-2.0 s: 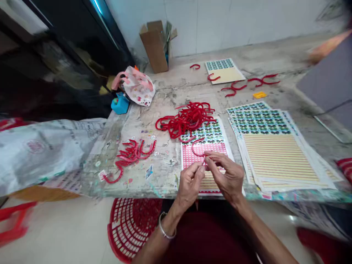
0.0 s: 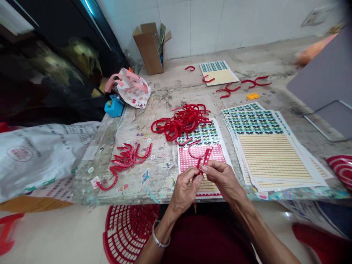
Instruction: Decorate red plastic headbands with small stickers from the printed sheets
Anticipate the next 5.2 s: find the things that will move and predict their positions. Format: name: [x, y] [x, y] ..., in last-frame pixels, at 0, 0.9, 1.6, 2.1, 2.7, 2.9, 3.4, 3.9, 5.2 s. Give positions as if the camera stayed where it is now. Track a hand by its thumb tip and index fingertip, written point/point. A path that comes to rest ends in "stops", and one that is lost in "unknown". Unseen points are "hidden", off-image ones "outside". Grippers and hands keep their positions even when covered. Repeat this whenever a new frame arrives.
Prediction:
red plastic headband: [200, 162] [198, 161] [199, 163] [200, 170] [198, 170] [198, 169] [199, 167] stops
red dotted sticker strip: [207, 157] [203, 164] [201, 167] [201, 173] [200, 173] [199, 172] [200, 169] stops
left hand: [202, 177]/[205, 180] [198, 178]/[199, 182] [200, 177]/[202, 185] [199, 180]/[199, 191] [197, 180]/[198, 190] [199, 180]/[198, 189] [199, 179]/[198, 187] [198, 177]/[198, 185] [193, 173]/[198, 184]
right hand: [203, 168]/[206, 174] [204, 158]/[204, 165] [208, 161]/[203, 157] [208, 166]/[204, 165] [207, 168]/[205, 167] [206, 165]/[206, 167] [208, 167]/[208, 168] [209, 173]/[210, 175] [198, 179]/[202, 156]

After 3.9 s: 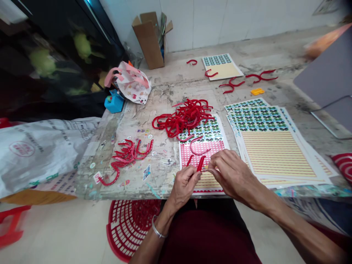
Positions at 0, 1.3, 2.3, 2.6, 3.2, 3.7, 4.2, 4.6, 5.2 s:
red plastic headband: [201, 163] [200, 163] [206, 165] [205, 163] [198, 162] [200, 171] [163, 151] [151, 157] [151, 157]
red plastic headband: [191, 149] [191, 149] [191, 149] [191, 149] [191, 149] [191, 149] [191, 149] [202, 136] [190, 138]
red dotted sticker strip: [201, 164] [201, 165] [206, 165] [205, 165] [200, 164] [201, 172] [163, 151] hidden hidden
left hand: [200, 173]/[199, 181] [195, 170]/[199, 181] [202, 175]/[202, 184] [201, 174]/[201, 184] [196, 172]/[197, 183] [192, 172]/[199, 185] [165, 158]/[167, 162] [183, 158]/[186, 155] [188, 155]/[190, 156]
right hand: [211, 170]/[212, 172] [200, 175]/[204, 153] [212, 164]/[213, 167] [211, 163]/[212, 165] [210, 160]/[218, 150] [201, 168]/[203, 169] [209, 156]/[206, 152] [207, 146]/[206, 147] [209, 161]/[205, 157]

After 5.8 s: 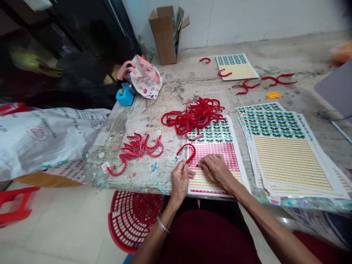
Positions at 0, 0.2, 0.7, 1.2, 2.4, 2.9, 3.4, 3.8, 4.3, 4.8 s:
red plastic headband: [191, 147] [191, 147] [193, 146] [193, 147] [210, 121] [230, 109] [225, 119] [211, 133] [212, 142] [212, 145]
yellow craft knife: [199, 166] [196, 165] [198, 164] hidden hidden hidden [219, 176] stops
red dotted sticker strip: hidden hidden [195, 165] [317, 135] hidden hidden [219, 148] [238, 140] [218, 136] [217, 142]
left hand: [189, 164]/[191, 164] [189, 164]/[191, 164] [190, 164]/[192, 164] [191, 164]/[193, 166] [205, 148]/[207, 148] [217, 138]/[220, 139] [215, 147]/[217, 147] [207, 153]/[212, 154] [212, 159]/[214, 163] [214, 159]/[216, 162]
right hand: [204, 164]/[202, 165] [197, 165]/[198, 165] [194, 166]/[197, 167] [343, 122]/[307, 123] [204, 168]/[200, 159] [209, 168]/[203, 164] [233, 154]/[221, 152] [233, 146]/[232, 148] [216, 150]/[213, 152] [215, 150]/[213, 151]

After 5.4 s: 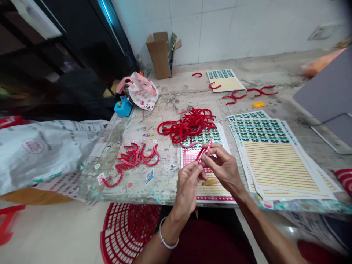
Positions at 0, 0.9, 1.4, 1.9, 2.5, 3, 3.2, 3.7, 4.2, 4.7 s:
red plastic headband: [202, 152] [203, 155] [202, 155] [199, 155] [201, 158] [201, 158] [202, 160] [202, 160] [206, 167] [207, 165]
red dotted sticker strip: [208, 150] [218, 146] [216, 147] [209, 149] [208, 146] [216, 148] [216, 150] [210, 154] [209, 160] [211, 162]
left hand: [205, 165]/[206, 168] [201, 165]/[206, 170] [202, 167]/[206, 170] [198, 169]/[204, 173] [204, 173]/[209, 179] [206, 171]/[210, 178] [207, 173]/[210, 181] [203, 174]/[206, 181] [204, 180]/[211, 180] [205, 182]/[211, 180]
right hand: [204, 157]/[204, 159] [213, 153]/[210, 153] [210, 155]/[208, 155] [207, 155]/[206, 151] [207, 160]/[207, 155] [208, 165]/[205, 164] [208, 162]/[206, 162] [204, 166]/[203, 162] [206, 174]/[202, 157] [207, 175]/[204, 156]

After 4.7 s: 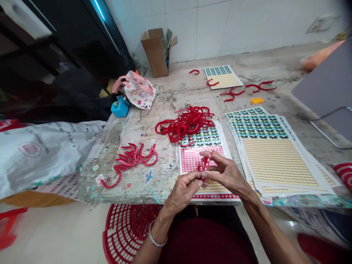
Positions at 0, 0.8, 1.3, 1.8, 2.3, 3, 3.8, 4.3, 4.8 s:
red plastic headband: [203, 164] [205, 167] [194, 168] [138, 165] [139, 172] stops
red plastic headband: hidden hidden hidden [180, 136] [191, 147] [181, 150] [184, 157] stops
red plastic headband: hidden hidden hidden [184, 134] [199, 139] [205, 141] [198, 149] [199, 145] [199, 145]
yellow craft knife: [209, 180] [209, 180] [209, 180] [209, 180] [209, 180] [209, 180] [204, 177] [191, 174] [190, 173]
red dotted sticker strip: [208, 161] [206, 168] [193, 170] hidden hidden hidden hidden hidden hidden
left hand: [202, 181]/[209, 179] [204, 185]/[210, 189] [190, 181]/[196, 184] [157, 165]/[158, 158] [200, 160]/[203, 161] [191, 159]/[194, 160] [184, 175]/[186, 176] stops
right hand: [204, 174]/[201, 155] [204, 174]/[202, 157] [199, 155]/[193, 153] [192, 140]/[191, 143] [207, 144]/[205, 146] [214, 145]/[210, 149] [204, 169]/[205, 172] [194, 173]/[194, 173] [192, 172]/[193, 173]

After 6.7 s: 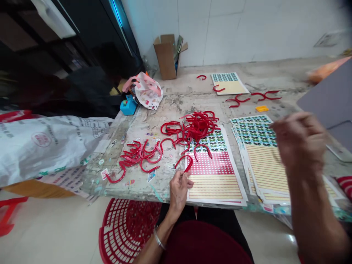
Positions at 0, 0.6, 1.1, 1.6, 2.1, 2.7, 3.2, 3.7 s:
red plastic headband: [189, 157] [202, 141] [202, 132] [202, 145] [204, 149] stops
yellow craft knife: hidden [216, 151] [208, 171] [213, 171] stops
red dotted sticker strip: [276, 150] [202, 157] [204, 157] [216, 151] [210, 150] stops
left hand: [188, 172]/[190, 174] [197, 154]/[201, 156] [197, 150]/[200, 151] [198, 157]/[202, 159] [204, 163]/[206, 165] [207, 163]/[208, 165] [207, 163]/[209, 164] [204, 162]/[208, 168]
right hand: [270, 128]/[266, 129] [211, 155]/[215, 149] [208, 168]/[204, 167] [218, 153]/[219, 154] [212, 152]/[212, 155] [212, 152]/[212, 155] [210, 153]/[213, 155] [208, 155]/[211, 157]

